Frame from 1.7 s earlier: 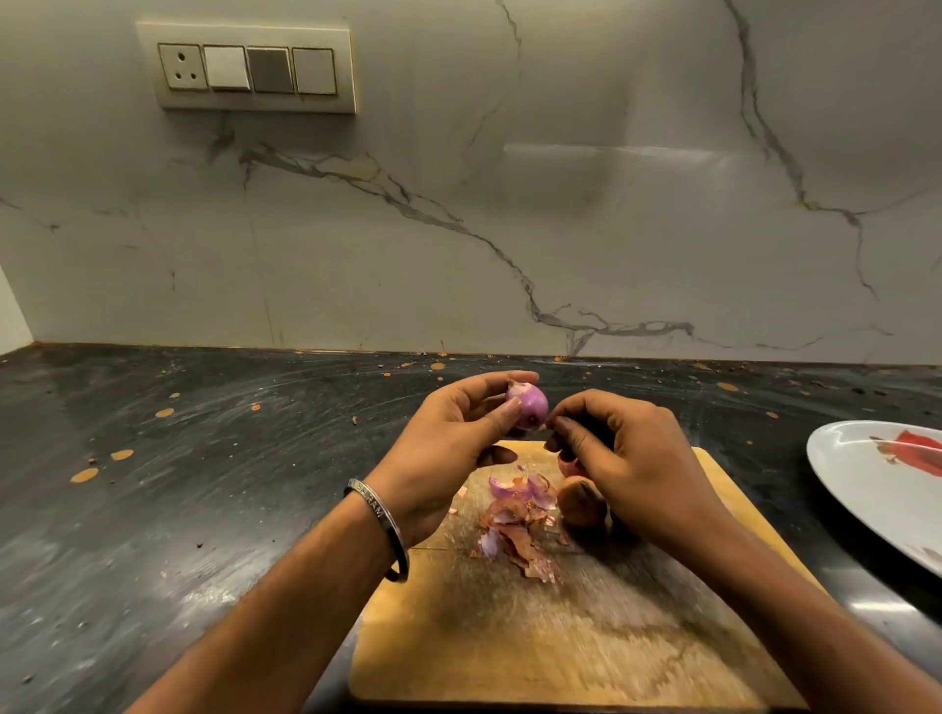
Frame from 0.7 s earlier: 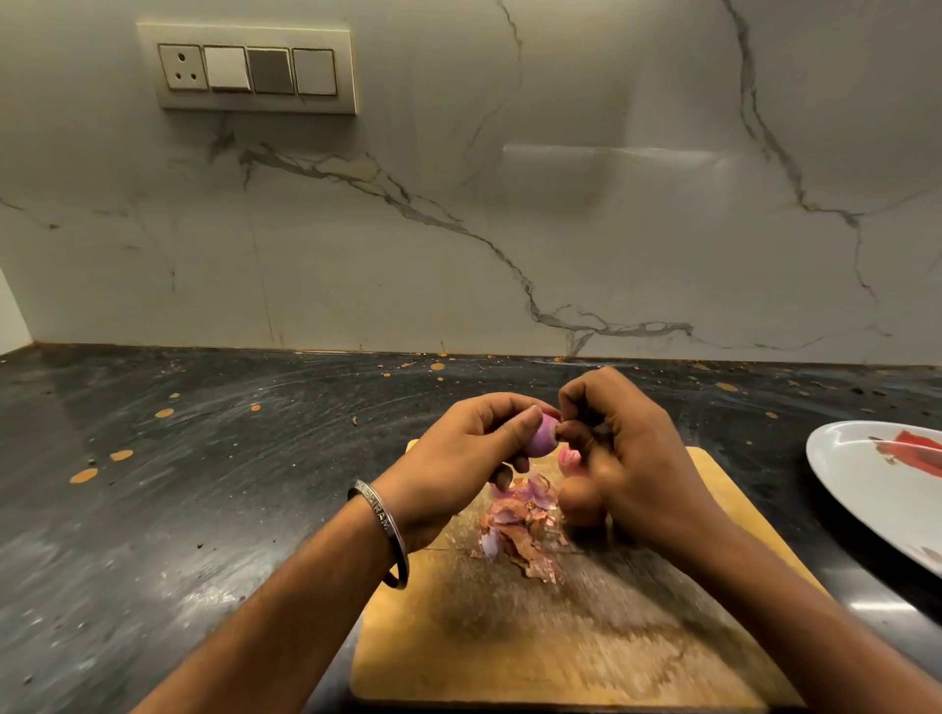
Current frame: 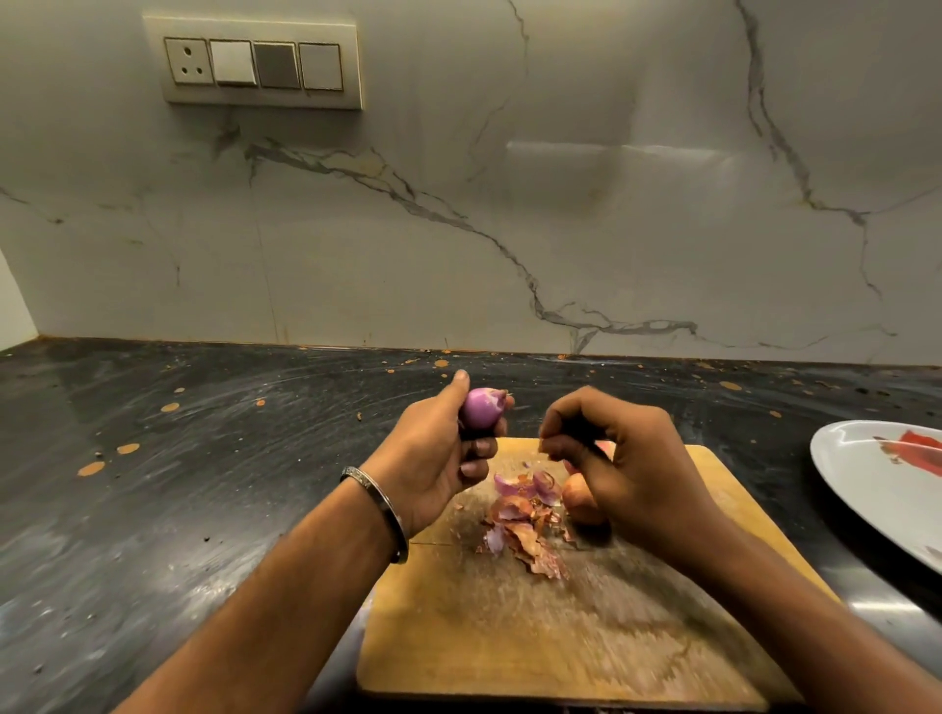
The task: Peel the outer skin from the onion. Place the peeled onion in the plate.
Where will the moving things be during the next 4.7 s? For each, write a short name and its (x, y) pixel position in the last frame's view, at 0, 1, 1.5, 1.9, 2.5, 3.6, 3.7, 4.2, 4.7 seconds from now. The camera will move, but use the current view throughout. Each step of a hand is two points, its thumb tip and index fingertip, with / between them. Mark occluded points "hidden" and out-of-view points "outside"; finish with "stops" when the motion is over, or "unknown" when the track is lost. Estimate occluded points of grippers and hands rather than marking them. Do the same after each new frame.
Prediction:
small purple onion: (483, 409) (495, 414) (496, 408) (541, 420) (777, 426) outside outside outside outside
left hand: (463, 376)/(511, 408) (482, 367)/(517, 418) (483, 369)/(511, 397) (531, 411)/(531, 395) (786, 417)/(762, 410) outside outside (884, 488)/(861, 455) (670, 500)/(667, 474)
right hand: (558, 450)/(539, 441) (566, 417)/(556, 420) (533, 456)/(525, 452) (531, 457)/(534, 379) (779, 457)/(781, 379) outside outside (892, 519)/(879, 448) (682, 542)/(671, 474)

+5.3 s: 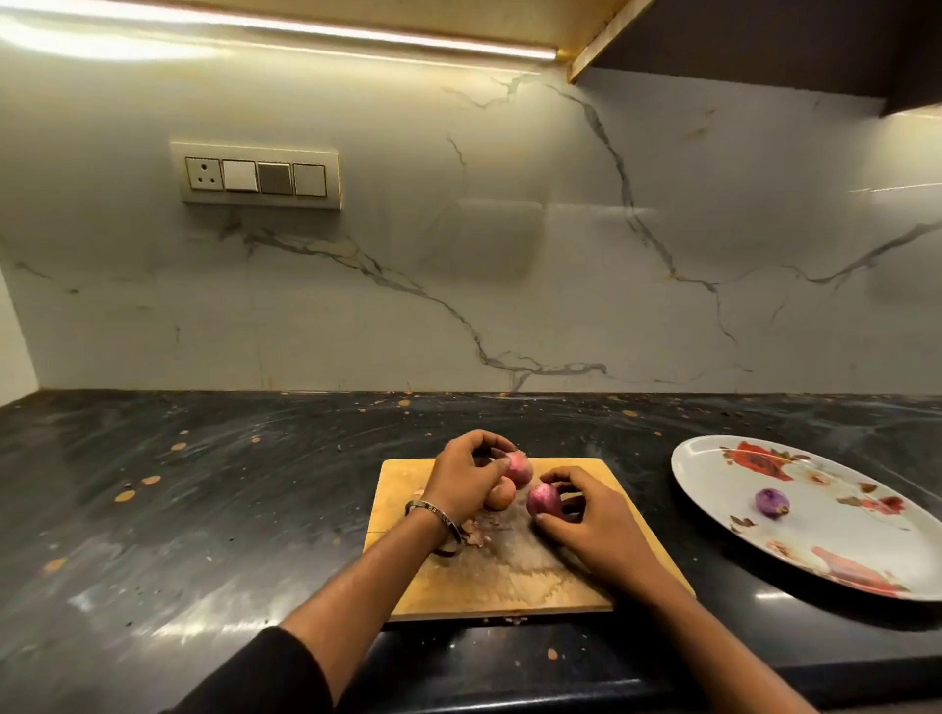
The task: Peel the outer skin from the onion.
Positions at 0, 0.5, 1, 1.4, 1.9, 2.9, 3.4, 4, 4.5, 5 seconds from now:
pinkish-red onion with pointed tip: (545, 501) (504, 464) (459, 460) (471, 449) (475, 456) (466, 439) (469, 448) (476, 452) (474, 448) (472, 445)
left hand: (507, 458)/(512, 447) (496, 455)/(502, 440) (466, 453)/(471, 432) (465, 444)/(473, 430) (494, 481)/(473, 442) (460, 435)/(471, 418) (473, 454)/(474, 430) (486, 470)/(476, 439) (478, 453)/(483, 427) (474, 451)/(484, 429)
right hand: (533, 514)/(538, 476) (502, 461)/(501, 446) (475, 444)/(467, 438) (481, 446)/(475, 426) (492, 441)/(483, 434) (487, 444)/(493, 468) (490, 437)/(482, 426) (493, 440)/(487, 433) stops

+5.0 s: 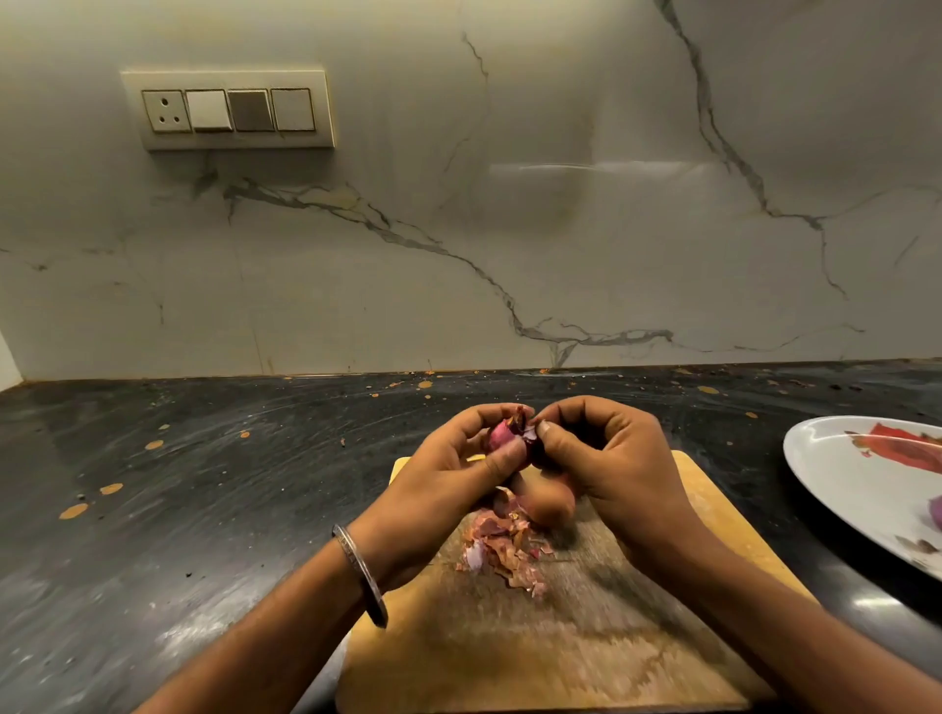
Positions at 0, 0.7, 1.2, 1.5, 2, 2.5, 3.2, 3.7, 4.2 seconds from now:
pinkish-red onion with pointed tip: (511, 440) (519, 457) (513, 446) (521, 445) (512, 447) (507, 445) (487, 417) (486, 423) (504, 442)
left hand: (516, 452)/(528, 418) (543, 484)/(525, 428) (530, 465)/(528, 422) (526, 460)/(531, 419) (527, 467)/(526, 425) (516, 461)/(521, 419) (482, 424)/(493, 397) (503, 458)/(492, 406) (521, 476)/(510, 422)
right hand: (539, 433)/(533, 429) (549, 436)/(539, 441) (547, 438)/(529, 438) (541, 437)/(530, 442) (537, 432)/(527, 440) (542, 425)/(528, 435) (566, 423)/(554, 428) (523, 436)/(517, 425) (534, 437)/(527, 432)

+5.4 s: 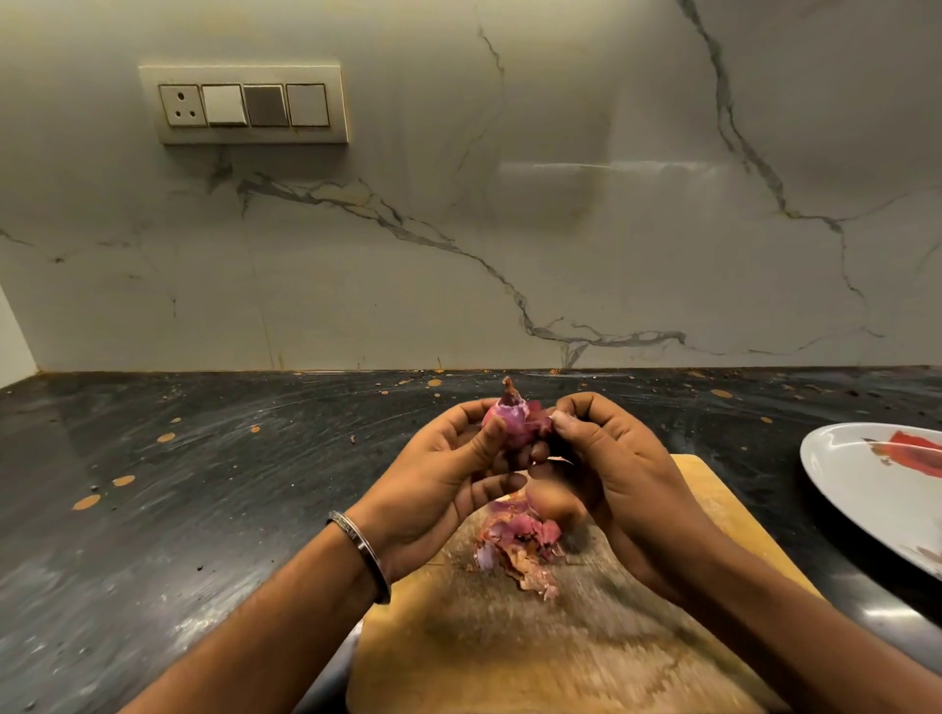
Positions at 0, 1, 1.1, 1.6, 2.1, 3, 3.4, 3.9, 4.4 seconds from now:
pinkish-red onion with pointed tip: (512, 423) (510, 438) (512, 439) (519, 436) (530, 438) (496, 428) (510, 434) (499, 428) (513, 445)
left hand: (502, 427)/(518, 406) (527, 465)/(518, 414) (527, 462)/(520, 413) (516, 446)/(528, 414) (517, 443)/(535, 406) (500, 429)/(508, 405) (509, 436)/(516, 407) (500, 431)/(504, 406) (532, 469)/(515, 430)
right hand: (554, 419)/(545, 426) (543, 441)/(535, 427) (545, 434)/(539, 426) (550, 424)/(540, 429) (565, 414)/(555, 419) (515, 459)/(532, 424) (545, 439)/(543, 433) (536, 444)/(532, 442) (543, 443)/(535, 439)

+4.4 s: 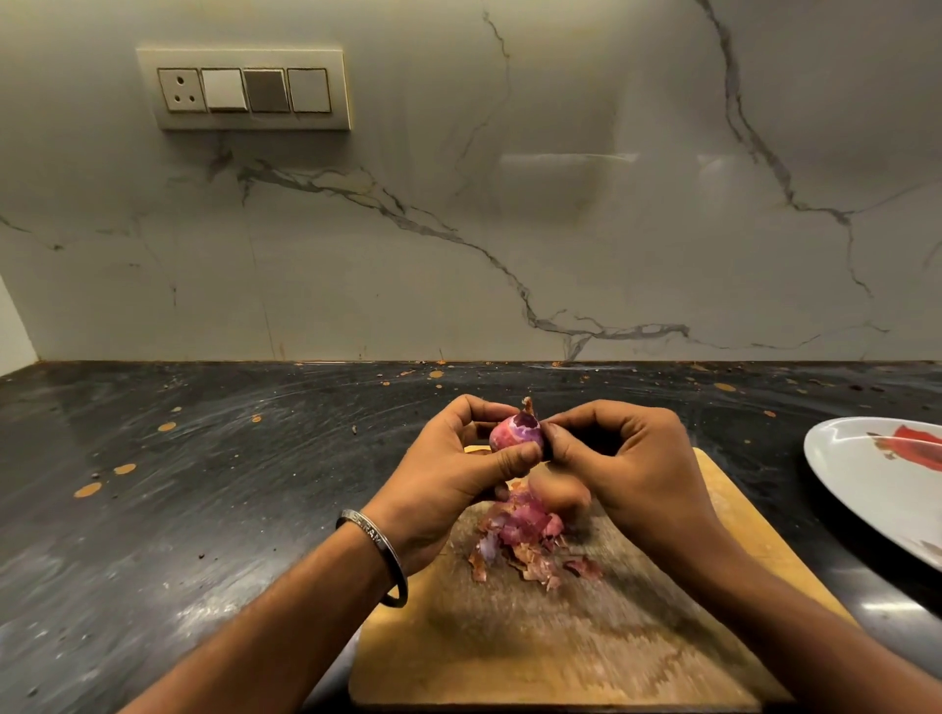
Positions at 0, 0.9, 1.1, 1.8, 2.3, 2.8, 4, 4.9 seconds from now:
pinkish-red onion with pointed tip: (517, 436) (509, 417) (495, 407) (527, 429) (522, 426) (530, 420) (533, 431) (537, 436)
left hand: (537, 459)/(519, 420) (505, 419)/(511, 389) (490, 403)/(500, 385) (519, 429)/(540, 400) (530, 458)/(527, 402) (526, 453)/(523, 396) (501, 438)/(513, 417) (508, 424)/(519, 428)
right hand: (547, 434)/(539, 429) (564, 433)/(560, 426) (548, 450)/(536, 450) (536, 448)/(539, 428) (545, 442)/(537, 406) (543, 451)/(542, 390) (542, 452)/(538, 409) (556, 413)/(533, 413)

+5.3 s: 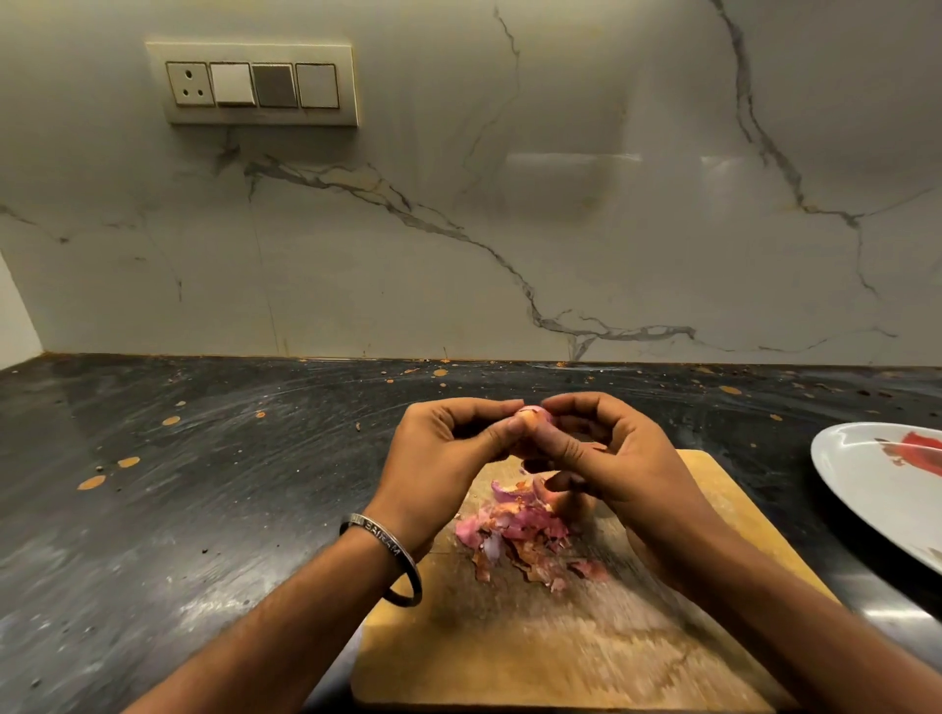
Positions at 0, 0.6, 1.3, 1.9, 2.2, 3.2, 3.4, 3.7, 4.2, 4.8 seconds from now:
pinkish-red onion with pointed tip: (533, 427) (539, 425) (540, 426) (531, 433) (542, 422) (537, 417) (541, 417) (541, 419) (536, 424) (552, 428)
left hand: (518, 426)/(524, 407) (520, 420)/(527, 392) (516, 438)/(525, 409) (483, 424)/(495, 420) (513, 445)/(519, 460) (531, 432)/(514, 408) (531, 436)/(522, 394) (531, 436)/(521, 398) (521, 432)/(511, 413) (530, 426)/(530, 402)
right hand: (540, 441)/(538, 413) (543, 448)/(541, 397) (547, 449)/(537, 394) (543, 453)/(531, 403) (559, 431)/(540, 393) (558, 427)/(535, 396) (561, 428)/(537, 392) (563, 431)/(537, 393) (557, 438)/(535, 399) (549, 450)/(551, 399)

